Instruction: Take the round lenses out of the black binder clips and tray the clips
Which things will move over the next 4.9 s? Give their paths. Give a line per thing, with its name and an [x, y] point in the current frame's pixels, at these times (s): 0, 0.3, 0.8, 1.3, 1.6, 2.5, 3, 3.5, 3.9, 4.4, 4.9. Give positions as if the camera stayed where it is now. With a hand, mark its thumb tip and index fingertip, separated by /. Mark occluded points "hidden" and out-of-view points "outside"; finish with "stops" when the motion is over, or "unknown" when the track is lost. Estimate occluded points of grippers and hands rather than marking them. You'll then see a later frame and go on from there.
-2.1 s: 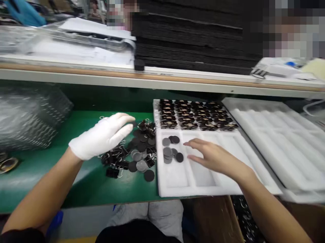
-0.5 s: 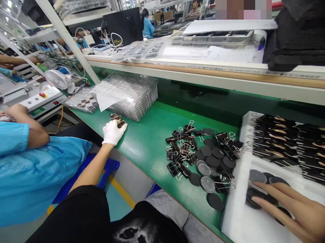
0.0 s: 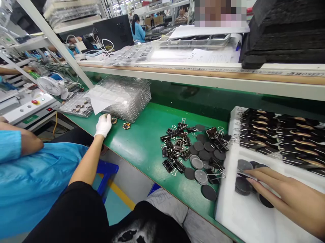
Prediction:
gold watch case: [127, 126] [127, 126] [156, 130] [167, 122] [172, 121] [264, 131] [258, 133] [252, 138] [249, 142] [260, 139] [268, 137]
gold watch case: [114, 121] [127, 124] [150, 131] hidden hidden [158, 126] stops
gold watch case: [107, 118] hidden hidden hidden hidden [150, 121] stops
dark round lens: [247, 174] [251, 171] [258, 163] [254, 160] [247, 156] [250, 132] [235, 135] [233, 139] [231, 143] [242, 141] [247, 138]
left hand: [124, 116]/[122, 116] [135, 124]/[134, 120] [165, 137]/[164, 126] [173, 132]/[174, 124] [177, 129]/[176, 126] [245, 143]/[252, 140] [246, 151]/[256, 137] [247, 145]/[257, 143] [244, 151]/[251, 136] [243, 147]/[249, 146] [226, 155]/[224, 161]

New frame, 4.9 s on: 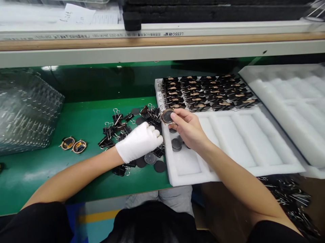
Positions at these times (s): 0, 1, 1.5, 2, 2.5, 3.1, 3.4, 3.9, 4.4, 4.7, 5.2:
gold watch case: [168, 117] [162, 130] [171, 120] [165, 127] [115, 111] [110, 113] [121, 121] [111, 123] [111, 122] [110, 121] [102, 107]
dark round lens: [168, 116] [163, 130] [172, 120] [166, 126] [114, 109] [109, 112] [121, 119] [110, 121] [111, 121] [109, 120] [102, 107]
black binder clip: hidden [152, 127] [154, 119] [93, 120] [96, 124] [101, 124] [103, 125] [104, 125] [106, 124] [104, 124] [95, 104]
left hand: [164, 137]/[165, 142] [169, 136]/[148, 137] [162, 124]/[149, 130] [112, 111]/[102, 127] [108, 95]/[108, 100] [103, 104]/[104, 98] [105, 102]/[106, 98] [103, 102]/[104, 99] [104, 102]/[106, 98] [104, 101]/[106, 98] [106, 85]/[110, 102]
right hand: [182, 115]/[181, 115] [174, 139]/[171, 135] [183, 117]/[181, 116] [175, 123]/[171, 120] [129, 118]/[123, 108] [124, 117]/[120, 114] [131, 122]/[129, 119] [120, 125]/[120, 115] [119, 124]/[119, 115] [120, 124]/[118, 115] [112, 114]/[111, 99]

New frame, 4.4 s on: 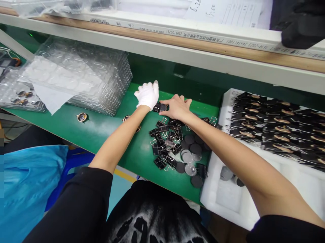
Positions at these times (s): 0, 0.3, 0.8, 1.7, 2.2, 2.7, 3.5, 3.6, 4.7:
gold watch case: [165, 108] [164, 107] [175, 99] [203, 107] [184, 100] [175, 106] [177, 100] [180, 97] outside
dark round lens: [165, 107] [164, 106] [175, 99] [200, 105] [183, 100] [175, 105] [177, 98] [180, 95] hidden
black binder clip: [158, 107] [157, 107] [172, 95] [213, 112] [192, 99] [182, 104] [184, 98] [187, 95] outside
black binder clip: hidden hidden hidden [163, 103] [164, 105] [166, 105] [170, 101] [173, 97] outside
left hand: [167, 87]/[167, 82] [168, 87]/[168, 83] [192, 80]/[182, 96] [185, 81]/[175, 88] [177, 86]/[171, 89] [175, 87]/[170, 90] [178, 75]/[184, 88] [182, 76]/[186, 88] [232, 147]/[225, 137]
right hand: [171, 113]/[173, 103] [172, 114]/[172, 104] [182, 110]/[185, 93] [220, 110]/[228, 105] [193, 109]/[195, 101] [188, 114]/[186, 104] [187, 108]/[188, 102] [189, 105]/[190, 102] outside

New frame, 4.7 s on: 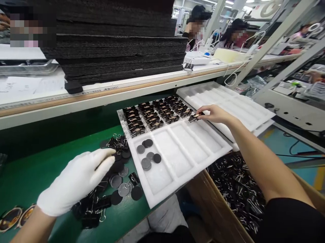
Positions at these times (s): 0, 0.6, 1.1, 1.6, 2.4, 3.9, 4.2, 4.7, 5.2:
gold watch case: [195, 117] [192, 128] stops
gold watch case: [28, 217] [28, 217] [28, 217] [15, 237] [118, 177] [127, 179] [127, 181] [132, 157] [137, 153]
dark round lens: [157, 158] [157, 158] [166, 168] [151, 171] [118, 176] [127, 178] [127, 180] [132, 156] [137, 152]
black binder clip: [200, 115] [196, 126] stops
black binder clip: [192, 119] [188, 130] stops
black binder clip: hidden hidden hidden hidden hidden [118, 168] [119, 172] [125, 164] [131, 158]
left hand: [125, 160]/[128, 154] [101, 169]/[103, 157] outside [62, 213]/[51, 204] [137, 169]/[130, 161] [132, 171]/[112, 182] [134, 173]/[114, 182] [131, 169]/[117, 181] [126, 179]/[116, 187]
right hand: [208, 117]/[208, 115] [209, 121]/[207, 115] [175, 166]/[171, 157] unknown

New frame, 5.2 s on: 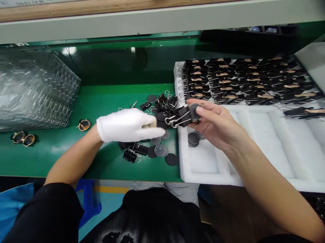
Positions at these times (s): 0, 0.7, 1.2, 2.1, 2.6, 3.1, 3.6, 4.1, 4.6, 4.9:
gold watch case: [193, 113] [192, 118] [179, 135] [187, 131] [187, 128] [181, 122] [316, 103] [294, 112] [313, 124] [313, 124]
dark round lens: [194, 111] [194, 116] [180, 134] [187, 129] [187, 127] hidden hidden hidden hidden hidden
black binder clip: [184, 116] [192, 130] [194, 130] [197, 128] [198, 127] [191, 123] outside [305, 112] hidden hidden
black binder clip: hidden [153, 124] [170, 126] [176, 132] [177, 129] [171, 122] [286, 104] [277, 112] [297, 124] [297, 124]
left hand: [172, 134]/[159, 137] [165, 120]/[154, 124] [177, 131]/[155, 133] [178, 137]/[156, 138] [182, 129]/[167, 137] [185, 128]/[184, 121] [180, 135]/[183, 123] [180, 136]/[182, 124] [110, 122]/[115, 122] [105, 132]/[90, 119]
right hand: [206, 107]/[202, 104] [201, 118]/[202, 117] [185, 142]/[188, 131] [194, 133]/[192, 129] [194, 132]/[192, 127] [193, 140]/[188, 114] outside outside [216, 144]/[206, 135] [210, 148]/[200, 136]

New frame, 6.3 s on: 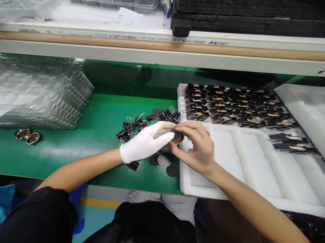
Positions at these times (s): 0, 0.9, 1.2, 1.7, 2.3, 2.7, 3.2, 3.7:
gold watch case: [176, 136] [175, 137] [175, 137] [183, 132] [184, 133] [183, 142] [196, 127] [191, 126]
dark round lens: [177, 135] [177, 137] [176, 136] [183, 131] [182, 133] [182, 142] [196, 126] [191, 125]
black binder clip: hidden hidden hidden [166, 115] [174, 119] [174, 129] [177, 126] [181, 129]
left hand: [188, 135]/[193, 131] [185, 135]/[187, 131] [188, 138]/[188, 133] [178, 111]/[172, 115] [185, 117]/[169, 122] [181, 133]/[163, 134] [181, 134]/[163, 135] [188, 136]/[169, 141]
right hand: [186, 141]/[186, 131] [188, 143]/[188, 130] [186, 146]/[192, 125] [198, 129]/[196, 131] [198, 131]/[194, 131] [195, 142]/[194, 139] [209, 125]/[205, 127] [204, 125]/[200, 124]

